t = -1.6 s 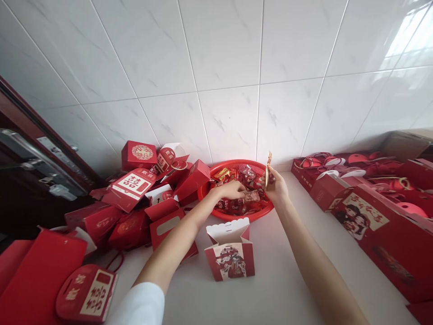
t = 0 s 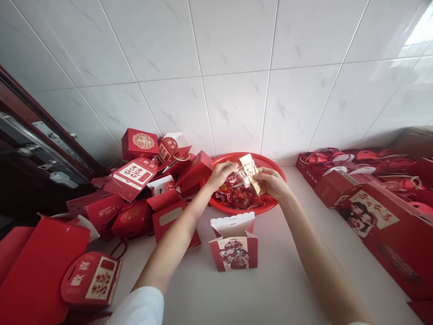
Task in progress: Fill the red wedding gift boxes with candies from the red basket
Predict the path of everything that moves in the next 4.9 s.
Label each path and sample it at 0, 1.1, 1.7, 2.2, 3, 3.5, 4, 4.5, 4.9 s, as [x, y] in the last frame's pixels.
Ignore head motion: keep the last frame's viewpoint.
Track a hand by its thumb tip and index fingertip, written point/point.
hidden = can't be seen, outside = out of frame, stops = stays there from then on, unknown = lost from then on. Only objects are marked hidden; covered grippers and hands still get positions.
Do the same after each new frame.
gold snack packet bunched with candies: [252, 173] [257, 171] [256, 170] [250, 173] [260, 168] [261, 168] [260, 169] [258, 165] [250, 182]
small red wrapped candy: hidden hidden hidden hidden hidden hidden hidden [235, 197] [238, 226]
left hand: [239, 165]/[238, 170] [238, 201]/[246, 201] [238, 169]/[236, 172] [243, 171]/[239, 173] [235, 183]/[239, 181] [241, 199]/[239, 197] unknown
right hand: [253, 176]/[258, 174] [258, 172]/[262, 170] [255, 170]/[257, 172] [250, 174]/[254, 174] [259, 166]/[261, 168] [260, 166]/[263, 168] [260, 166]/[261, 168] [257, 164]/[258, 165] [252, 178]/[253, 178]

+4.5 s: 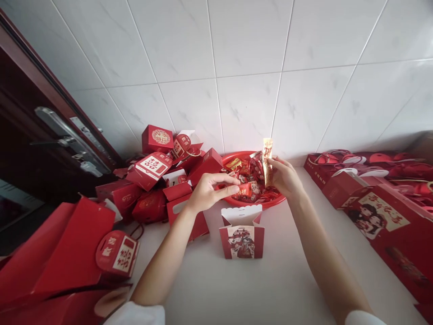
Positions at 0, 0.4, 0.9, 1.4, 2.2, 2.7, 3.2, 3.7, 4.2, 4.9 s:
red gift box with wedding couple illustration: [242, 237] [242, 237] [243, 228] [242, 230] stops
gold snack packet bunched with candies: [267, 162] [260, 174] [257, 173] [242, 182] [233, 182] [215, 173] [239, 180] [245, 190] [243, 193] [237, 189]
small red wrapped candy: [244, 190] [246, 215] hidden hidden hidden hidden hidden hidden hidden hidden
left hand: [240, 188]/[240, 186] [243, 214]/[250, 216] [241, 212]/[244, 204] [242, 217]/[244, 202] [244, 202]/[244, 200] [224, 187]/[225, 192] [242, 202]/[243, 202] [239, 217]/[241, 208] [245, 204]/[245, 208] [235, 191]/[238, 196]
right hand: [266, 160]/[267, 161] [262, 171]/[262, 171] [258, 171]/[260, 174] [243, 180]/[248, 183] [237, 186]/[241, 188] [237, 184]/[232, 187] [241, 186]/[244, 190] [242, 187]/[240, 181] [243, 181]/[245, 179] [242, 197]/[235, 188]

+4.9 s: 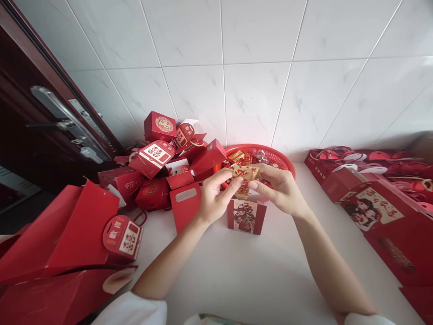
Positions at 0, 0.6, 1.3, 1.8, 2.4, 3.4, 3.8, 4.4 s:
gold snack packet bunched with candies: [244, 177] [246, 180] [246, 183] [250, 186] [252, 186] [247, 184] [248, 191] [244, 195]
left hand: [243, 178]/[245, 184] [248, 180]/[246, 190] [242, 175]/[239, 173] [243, 176]/[242, 174] [244, 178]/[241, 174] [242, 194]/[243, 192] [242, 205]/[245, 190] [244, 207]/[248, 192]
right hand: [251, 184]/[242, 176] [248, 177]/[252, 188] [245, 180]/[241, 172] [246, 179]/[240, 176] [246, 177]/[242, 174] [249, 180]/[250, 181] [249, 186]/[246, 190] [254, 193]/[247, 193]

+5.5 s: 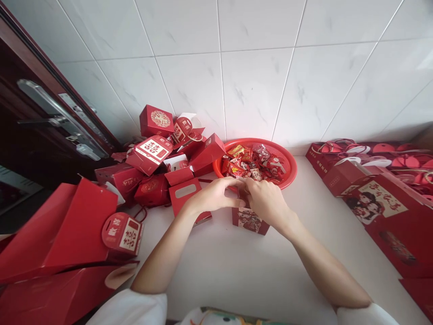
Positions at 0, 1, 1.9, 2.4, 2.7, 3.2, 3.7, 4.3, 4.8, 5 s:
red gift box with wedding couple illustration: [250, 218] [255, 212] [257, 203] [262, 206] [263, 206] [261, 205] [261, 205] [258, 202] [274, 203] [320, 186]
left hand: [246, 206]/[252, 188] [250, 202]/[249, 191] [238, 174]/[234, 155] [244, 181]/[239, 157] [243, 182]/[241, 171] [244, 182]/[242, 177] [246, 183]/[243, 178] [244, 177]/[245, 181] [246, 176]/[246, 171] [244, 173]/[245, 171]
right hand: [252, 195]/[245, 192] [272, 189]/[266, 175] [262, 175]/[264, 176] [265, 178]/[268, 178] [265, 177]/[264, 176] [270, 166]/[269, 180] [266, 170]/[264, 177] [265, 170]/[264, 177] [285, 172]/[284, 178] [348, 157]/[343, 163]

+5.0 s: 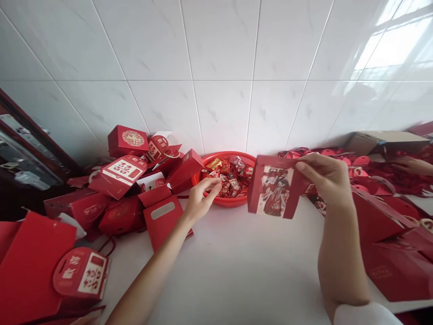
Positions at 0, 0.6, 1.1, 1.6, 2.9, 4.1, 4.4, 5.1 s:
red gift box with wedding couple illustration: [276, 188] [319, 197] [318, 198] [316, 195] stops
red gift box with oblong window: [166, 221] [166, 221] [166, 221] [170, 227] [215, 217] [223, 228] [223, 228] [232, 229]
left hand: [221, 185]/[222, 183] [226, 193]/[228, 193] [226, 195]/[227, 195] [173, 221]/[172, 209] [211, 226]/[211, 220] [209, 216]/[217, 203] [212, 214]/[217, 204] [223, 184]/[225, 186]
right hand: [294, 163]/[294, 167] [331, 184]/[329, 192] [326, 190]/[333, 189] [294, 206]/[291, 205] [223, 239]/[223, 219] [233, 196]/[229, 201] [231, 198]/[232, 208] [239, 166]/[239, 169]

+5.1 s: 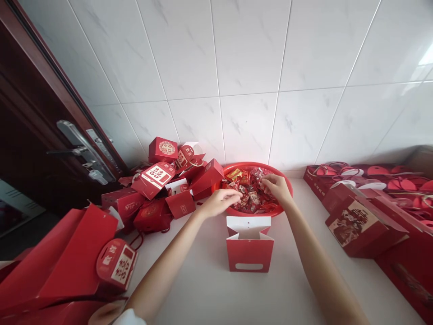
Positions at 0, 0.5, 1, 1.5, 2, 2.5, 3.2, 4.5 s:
clear-wrapped dark red candy: [259, 177] [261, 177] [261, 177] [265, 177] [266, 183] [268, 184] [267, 181] [266, 181]
red and white wrapped candy: hidden hidden hidden [257, 180] [258, 175] [260, 177] [261, 172] [259, 176]
left hand: [242, 197]/[244, 199] [256, 216]/[262, 202] [259, 213]/[271, 206] [260, 191]/[259, 181] [263, 181]/[261, 181] [256, 173]/[259, 180] [256, 172]/[257, 177] [248, 179]/[252, 177]

